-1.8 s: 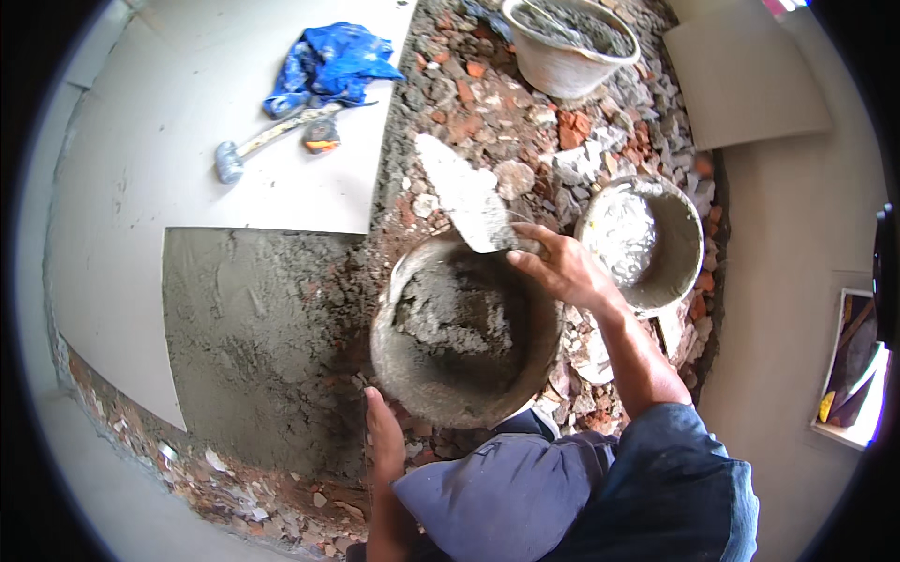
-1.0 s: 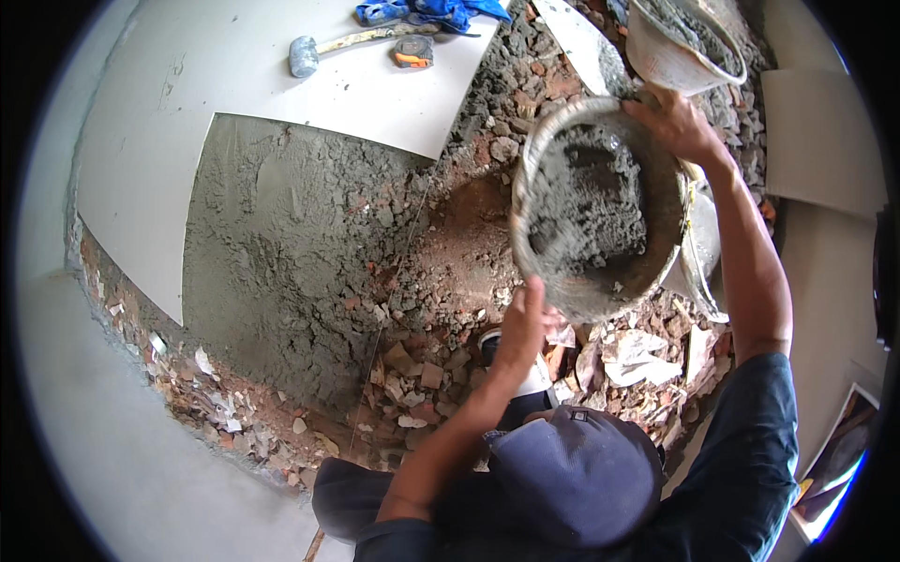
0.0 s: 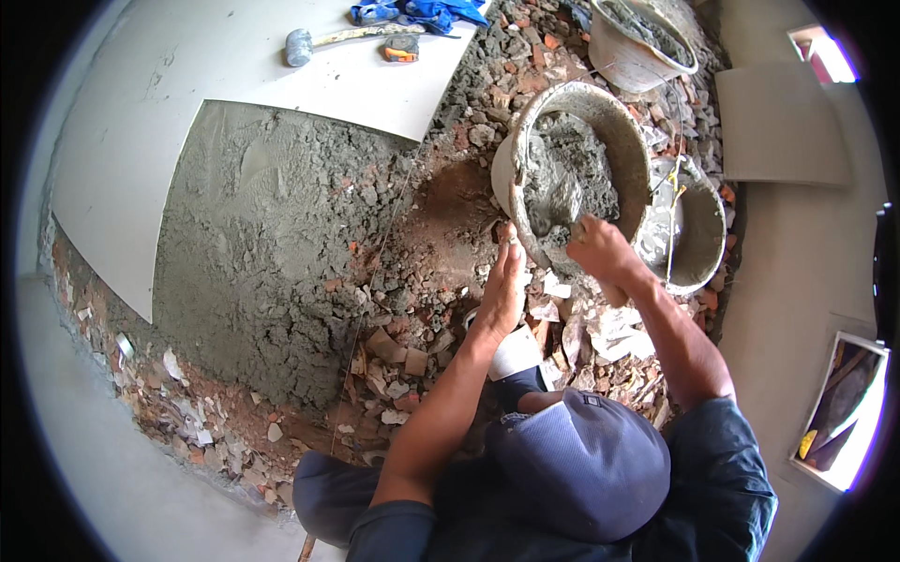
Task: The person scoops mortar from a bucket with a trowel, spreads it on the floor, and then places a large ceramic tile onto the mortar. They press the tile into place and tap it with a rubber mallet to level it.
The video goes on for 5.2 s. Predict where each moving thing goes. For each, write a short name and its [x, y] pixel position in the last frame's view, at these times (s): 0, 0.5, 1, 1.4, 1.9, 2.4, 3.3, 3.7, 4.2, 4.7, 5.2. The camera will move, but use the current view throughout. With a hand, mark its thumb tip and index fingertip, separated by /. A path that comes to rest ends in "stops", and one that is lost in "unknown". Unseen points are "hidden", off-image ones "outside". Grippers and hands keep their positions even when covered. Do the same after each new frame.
steel trowel with wooden handle: [565, 208] [602, 228] [368, 256] [640, 174] [552, 244] [554, 229] [374, 263] [377, 188] [390, 157] [406, 174] [375, 160]
left hand: [518, 240]/[512, 215] [443, 360]/[422, 326] [397, 382]/[377, 360] [410, 366]/[394, 343] [405, 364]/[391, 344] [398, 356]/[384, 337] [393, 424]/[382, 396] [375, 410]/[364, 382] [367, 401]/[358, 379] [369, 390]/[360, 370] [372, 384]/[363, 362]
right hand: [572, 242]/[580, 239] [630, 280]/[637, 272] [413, 278]/[416, 280] [675, 233]/[679, 221] [567, 262]/[569, 262] [568, 275]/[568, 269] [418, 297]/[430, 284] [414, 188]/[423, 178] [410, 170]/[426, 176] [432, 184]/[451, 197] [403, 168]/[418, 165]

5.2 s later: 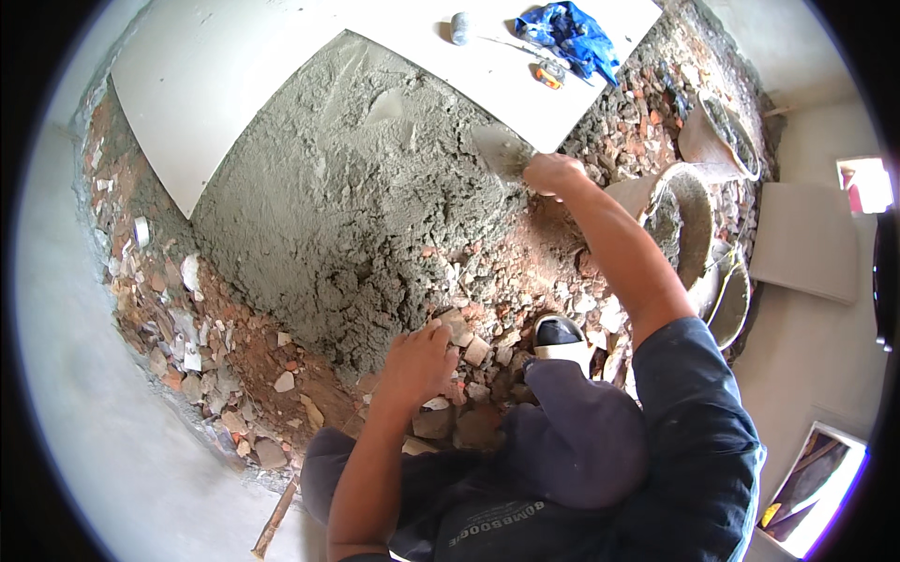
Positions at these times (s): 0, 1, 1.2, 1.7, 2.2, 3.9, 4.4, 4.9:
steel trowel with wooden handle: [509, 157] [529, 181] [460, 176] [426, 119] [416, 154] [395, 231] [417, 109] [436, 90]
left hand: [452, 355]/[444, 332] [466, 354]/[458, 333] [470, 365]/[464, 344] [491, 413]/[483, 380] [503, 435]/[498, 398] [454, 445]/[442, 434] [410, 523]/[405, 523] unknown
right hand: [533, 174]/[542, 177] [536, 204]/[539, 219] [472, 195]/[479, 208] [450, 147]/[461, 153] [447, 182]/[457, 185] [429, 232]/[447, 231] [435, 119]/[457, 115] [454, 101]/[465, 94]

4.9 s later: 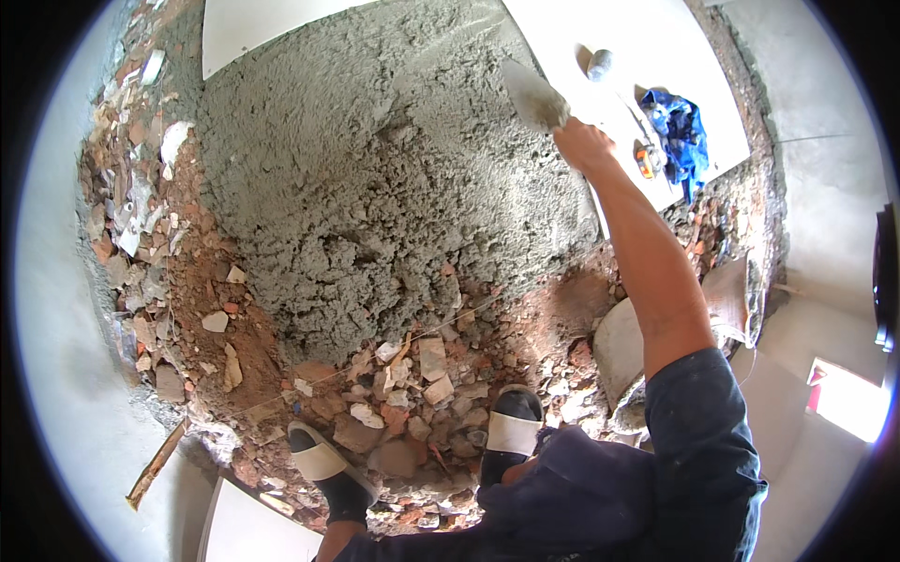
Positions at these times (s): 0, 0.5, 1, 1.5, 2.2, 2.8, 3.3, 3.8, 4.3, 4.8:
steel trowel with wooden handle: [544, 107] [546, 116] [490, 101] [428, 187] [526, 227] [447, 304] [705, 379] [660, 371] [630, 382] [623, 389]
right hand: [557, 130]/[567, 128] [563, 137]/[572, 149] [518, 116]/[532, 133] [470, 199]/[473, 196] [544, 286]/[553, 283] [474, 365]/[482, 349] [714, 433]/[713, 428] [645, 413]/[650, 408] [618, 418]/[621, 413] [615, 427]/[613, 424]

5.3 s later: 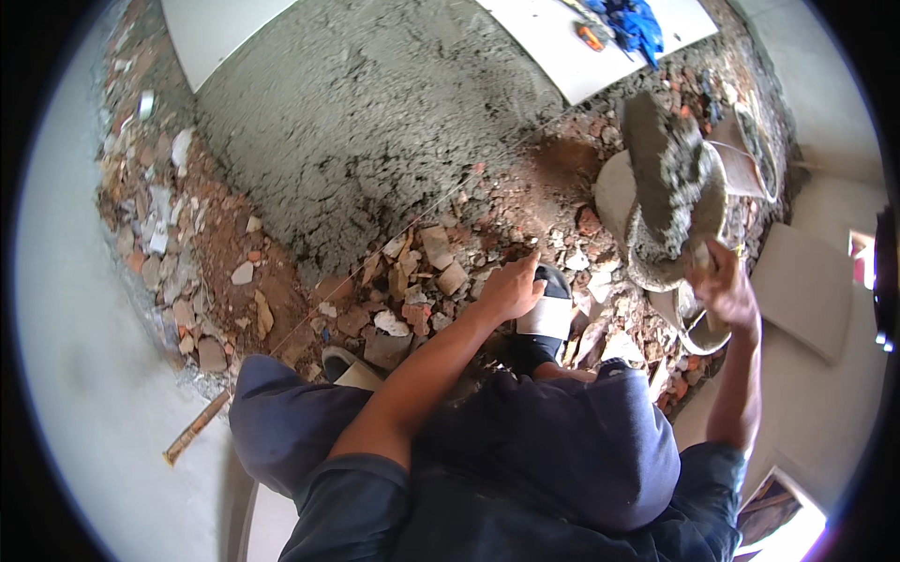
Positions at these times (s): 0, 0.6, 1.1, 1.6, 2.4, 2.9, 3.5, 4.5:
steel trowel with wooden handle: [675, 211] [478, 131] [453, 183] [470, 184] [718, 239] [669, 232] [647, 257] [639, 234]
left hand: [543, 284]/[532, 251] [515, 280]/[506, 255] [503, 291]/[496, 279] [503, 301]/[497, 295] [543, 272]/[544, 254] [605, 285]/[610, 235] [607, 283]/[615, 226] [254, 241]/[246, 221]
right hand: [693, 269]/[690, 258] [510, 170]/[510, 162] [493, 215]/[508, 204] [499, 237]/[497, 215] [716, 297]/[726, 298] [672, 275]/[681, 266] [644, 281]/[645, 287] [672, 298]/[671, 288]

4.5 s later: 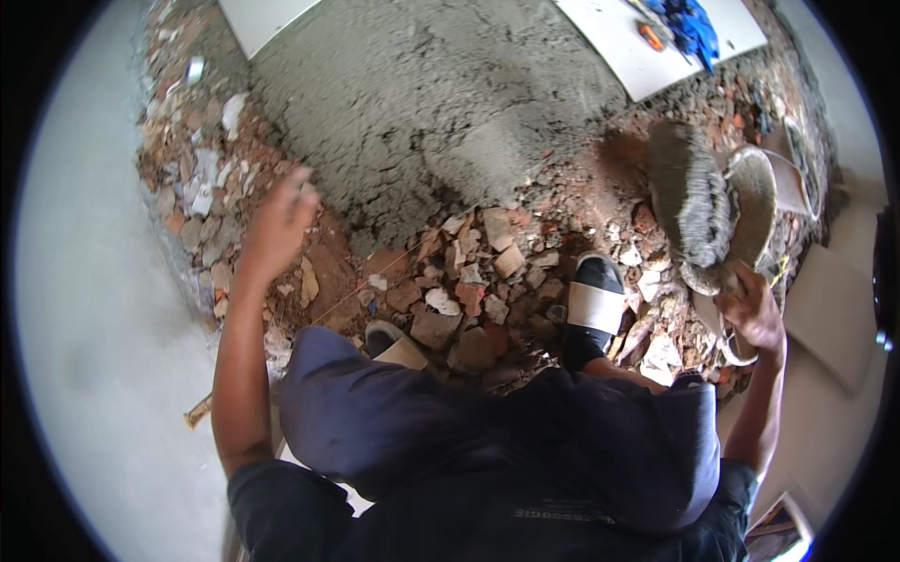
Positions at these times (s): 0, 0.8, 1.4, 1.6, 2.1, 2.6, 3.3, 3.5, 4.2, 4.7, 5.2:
steel trowel with wooden handle: [700, 232] [457, 228] [474, 212] [513, 194] [427, 181] [394, 207] [511, 125] [498, 135] [498, 135] [497, 135] [499, 157]
left hand: [313, 203]/[304, 183] [385, 350]/[373, 340] [393, 344]/[382, 333] [394, 342]/[384, 332] [396, 337]/[386, 327] [402, 333]/[393, 323] [392, 332]/[390, 330] [388, 305]/[386, 303] [518, 311]/[505, 303] [475, 285]/[475, 257] [448, 339]/[458, 304]
right hand: [723, 300]/[723, 289] [470, 269]/[491, 261] [493, 260]/[513, 251] [530, 232]/[551, 238] [418, 208]/[433, 218] [396, 237]/[416, 245] [534, 154]/[559, 150] [564, 188]/[572, 171] [664, 318]/[660, 317] [542, 183]/[542, 159] [551, 209]/[539, 183]

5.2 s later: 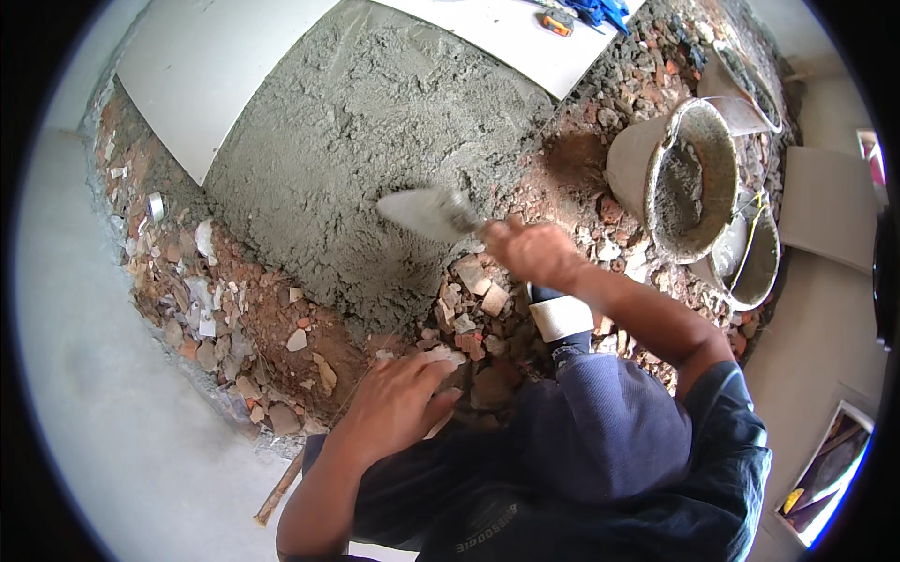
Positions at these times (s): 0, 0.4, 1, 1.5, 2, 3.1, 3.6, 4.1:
steel trowel with wooden handle: [447, 215] [539, 146] [519, 177] [741, 205] [671, 194] [522, 137] [427, 79] [524, 89]
left hand: [449, 401]/[447, 369] [428, 417]/[425, 382] [448, 403]/[446, 370] [427, 381]/[432, 349] [432, 394]/[431, 361] [429, 414]/[425, 377] [424, 424]/[428, 379] [423, 424]/[427, 376]
right hand: [513, 242]/[495, 221] [574, 189]/[564, 168] [559, 224]/[556, 201] [740, 272]/[749, 268] [677, 222]/[678, 224] [555, 160]/[562, 175] [432, 110]/[438, 119] [548, 107]/[565, 124]

